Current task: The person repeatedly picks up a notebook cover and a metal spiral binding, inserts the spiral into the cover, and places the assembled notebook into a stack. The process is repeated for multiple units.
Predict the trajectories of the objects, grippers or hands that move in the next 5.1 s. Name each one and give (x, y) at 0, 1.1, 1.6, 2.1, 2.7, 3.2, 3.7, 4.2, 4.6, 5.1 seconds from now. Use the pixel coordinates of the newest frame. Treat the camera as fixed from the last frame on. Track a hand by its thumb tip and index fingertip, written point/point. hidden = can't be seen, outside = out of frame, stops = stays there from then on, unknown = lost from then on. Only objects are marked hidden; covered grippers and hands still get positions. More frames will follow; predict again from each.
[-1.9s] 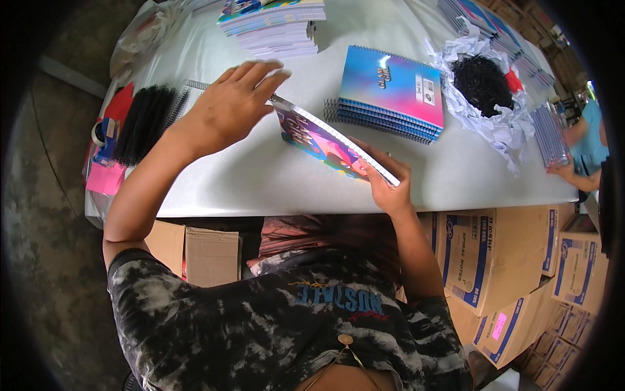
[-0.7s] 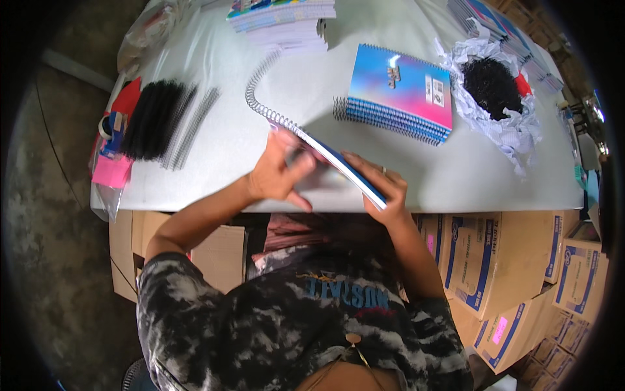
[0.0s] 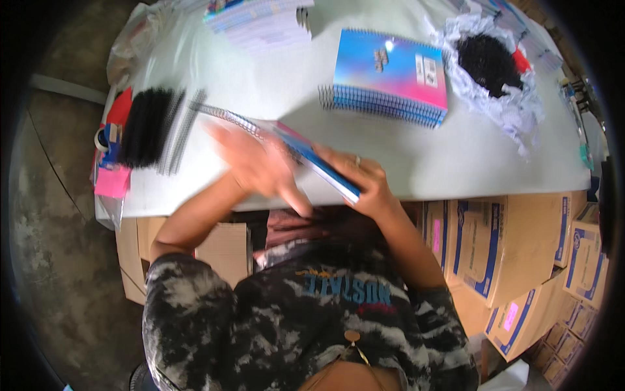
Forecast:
Glam Girl notebook: (314, 162) (291, 132) (310, 166) (325, 134) (400, 69) (391, 64) stops
black spiral coil: (242, 122) (296, 92) (286, 107) (286, 64) (400, 96) (375, 88) stops
Glam Girl notebook: outside outside outside outside outside outside outside (316, 134) (301, 125) (310, 132)
left hand: (314, 210)/(298, 160) (264, 159)/(263, 107) (293, 118)/(303, 105) (273, 89)/(244, 47) (347, 44)/(331, 37) (298, 8)/outside outside (270, 134)/(265, 109) (241, 141)/(243, 132) (209, 135)/(204, 124)
right hand: (327, 170)/(318, 147) (276, 188)/(272, 97) (305, 124)/(311, 109) (364, 81)/(370, 62) (444, 105)/(456, 102) (435, 105)/(457, 100) (434, 78)/(412, 65) (352, 144)/(348, 126) (357, 129)/(367, 88) (346, 148)/(343, 128)

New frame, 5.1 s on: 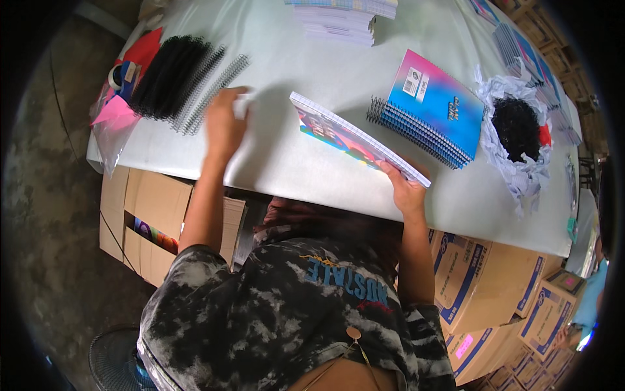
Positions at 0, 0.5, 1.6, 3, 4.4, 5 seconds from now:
Glam Girl notebook: (352, 140) (354, 138) (370, 128) (358, 149) (350, 156) (339, 157)
black spiral coil: (217, 86) (207, 89) (312, 66) (292, 74) (281, 72) (335, 129)
left hand: (244, 108)/(243, 95) (184, 89)/(179, 85) (307, 66)/(300, 74) (318, 148)/(319, 86) (345, 176)/(337, 100) (355, 145)/(338, 53)
right hand: (381, 167)/(384, 148) (389, 159)/(390, 135) (404, 149)/(406, 130) (385, 172)/(385, 152) (360, 169)/(362, 147) (359, 164)/(358, 144)

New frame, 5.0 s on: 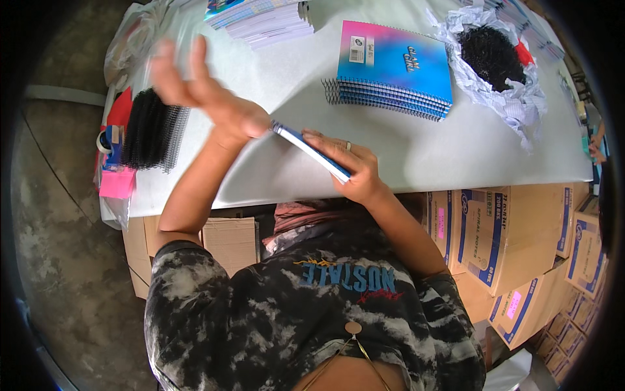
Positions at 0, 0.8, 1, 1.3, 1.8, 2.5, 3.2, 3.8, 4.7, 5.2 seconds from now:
Glam Girl notebook: (308, 150) (319, 151) (269, 121) (261, 126) (315, 171) (362, 48) (394, 56) stops
black spiral coil: (275, 126) (251, 109) (261, 102) (255, 110) (289, 98) (410, 10) (399, 27) stops
Glam Girl notebook: (239, 5) (239, 5) (239, 5) (239, 5) (239, 5) (239, 5) (239, 5) outside (299, 108) (271, 128)
left hand: (295, 134)/(249, 58) (325, 196)/(316, 141) (329, 204)/(325, 144) (331, 204)/(310, 142) (271, 106)/(278, 102) (301, 19)/(287, 9) (335, 61)/(332, 75) (293, 2)/outside (262, 134)/(242, 100) (205, 131)/(201, 123)
right hand: (326, 150)/(313, 131) (314, 154)/(304, 127) (310, 157)/(304, 124) (300, 161)/(292, 126) (303, 118)/(305, 107) (499, 78)/(511, 60) (439, 85)/(447, 76) (447, 90)/(454, 80) (363, 120)/(354, 101) (350, 135)/(342, 118)

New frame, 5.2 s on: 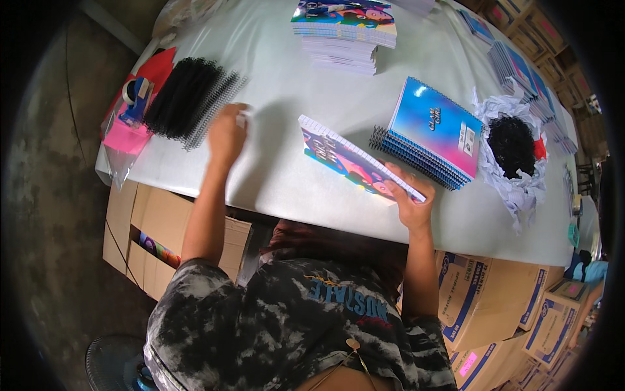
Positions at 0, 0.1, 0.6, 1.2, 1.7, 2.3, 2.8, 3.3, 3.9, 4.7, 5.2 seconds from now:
Glam Girl notebook: (353, 161) (362, 160) (379, 151) (380, 152) (378, 152) (374, 157) (366, 160) (367, 176) (374, 180) (372, 170) (367, 191)
black spiral coil: (217, 108) (221, 103) (265, 111) (329, 96) (330, 98) (325, 99) (329, 110) (317, 110) (333, 108) (321, 101) (324, 123)
black spiral coil: hidden hidden (318, 173) (318, 173) (318, 173) (318, 173) (318, 173) (318, 173) (318, 173) (209, 122) hidden
left hand: (244, 125)/(244, 115) (216, 126)/(209, 121) (254, 115)/(264, 105) (323, 93)/(320, 106) (326, 95)/(314, 114) (325, 102)/(334, 91) (323, 120)/(332, 104) (334, 166)/(317, 91) (339, 187)/(334, 142) (223, 78)/(224, 56) (328, 167)/(306, 81)
right hand: (386, 183)/(386, 166) (392, 180)/(393, 162) (409, 170)/(413, 155) (409, 170)/(411, 154) (406, 171)/(410, 155) (399, 175)/(399, 159) (391, 183)/(392, 165) (395, 202)/(393, 183) (398, 205)/(397, 184) (393, 196)/(395, 180) (382, 202)/(381, 185)

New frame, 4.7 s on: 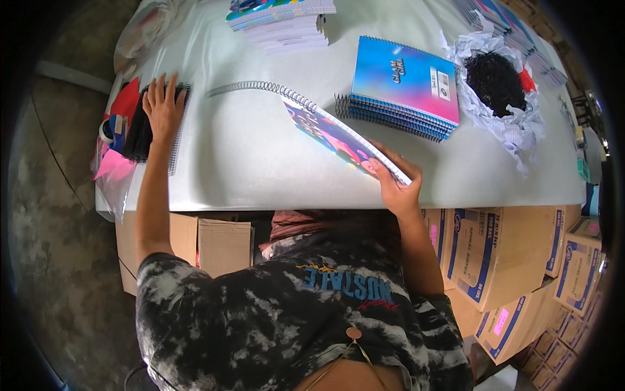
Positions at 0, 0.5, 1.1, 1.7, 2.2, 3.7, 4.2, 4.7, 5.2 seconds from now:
Glam Girl notebook: (340, 140) (338, 163) (338, 168) (336, 161) (291, 124) (421, 39) (409, 79) stops
black spiral coil: (266, 86) (263, 107) (254, 112) (270, 111) (286, 108) (418, 79) (412, 110) (406, 109) (406, 109)
Glam Girl notebook: (273, 5) (273, 5) (273, 5) (273, 5) (273, 5) (273, 5) (273, 5) outside outside
left hand: (183, 92)/(177, 72) (289, 149)/(236, 73) (320, 207)/(317, 150) (332, 206)/(328, 141) (346, 218)/(354, 151) (347, 42)/(322, 25) (352, 83)/(348, 82) (304, 8)/outside outside
right hand: (372, 162)/(369, 144) (359, 171)/(351, 153) (343, 172)/(336, 153) (339, 163)/(335, 142) (330, 162)/(329, 136) (469, 95)/(488, 88) (444, 114)/(462, 105) (448, 119)/(473, 114) (450, 125)/(475, 120)

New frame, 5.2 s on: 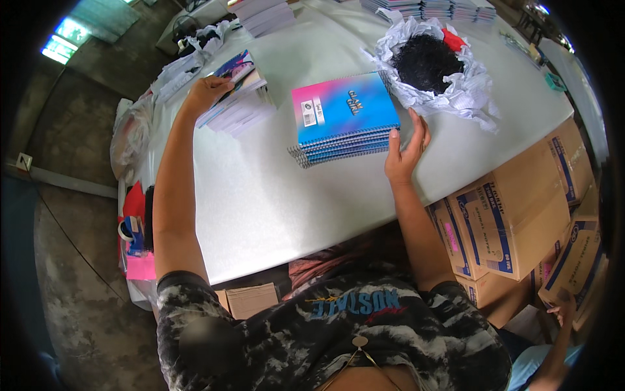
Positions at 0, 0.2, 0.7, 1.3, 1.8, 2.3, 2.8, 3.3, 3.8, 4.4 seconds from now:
Glam Girl notebook: (227, 74) (226, 73) (296, 152) (298, 213) (322, 200) (291, 198) (295, 184) (297, 182) (296, 181) (293, 185)
black spiral coil: hidden hidden hidden hidden hidden (210, 210) (240, 201) (264, 228) (249, 168) (228, 199)
left hand: (231, 85)/(230, 86) (224, 78)/(222, 77) (265, 171)/(269, 165) (273, 219)/(269, 212) (191, 216)/(181, 214) (210, 218)/(205, 216) (243, 202)/(230, 193) (254, 230)/(261, 219) (241, 171)/(249, 178) (240, 158)/(248, 181)
right hand: (391, 130)/(412, 112) (390, 131)/(411, 113) (369, 157)/(351, 152) (325, 221)/(315, 208) (331, 207)/(317, 194) (339, 194)/(330, 180) (344, 176)/(336, 161) (345, 175)/(338, 159) (344, 175)/(337, 158) (343, 181)/(333, 169)

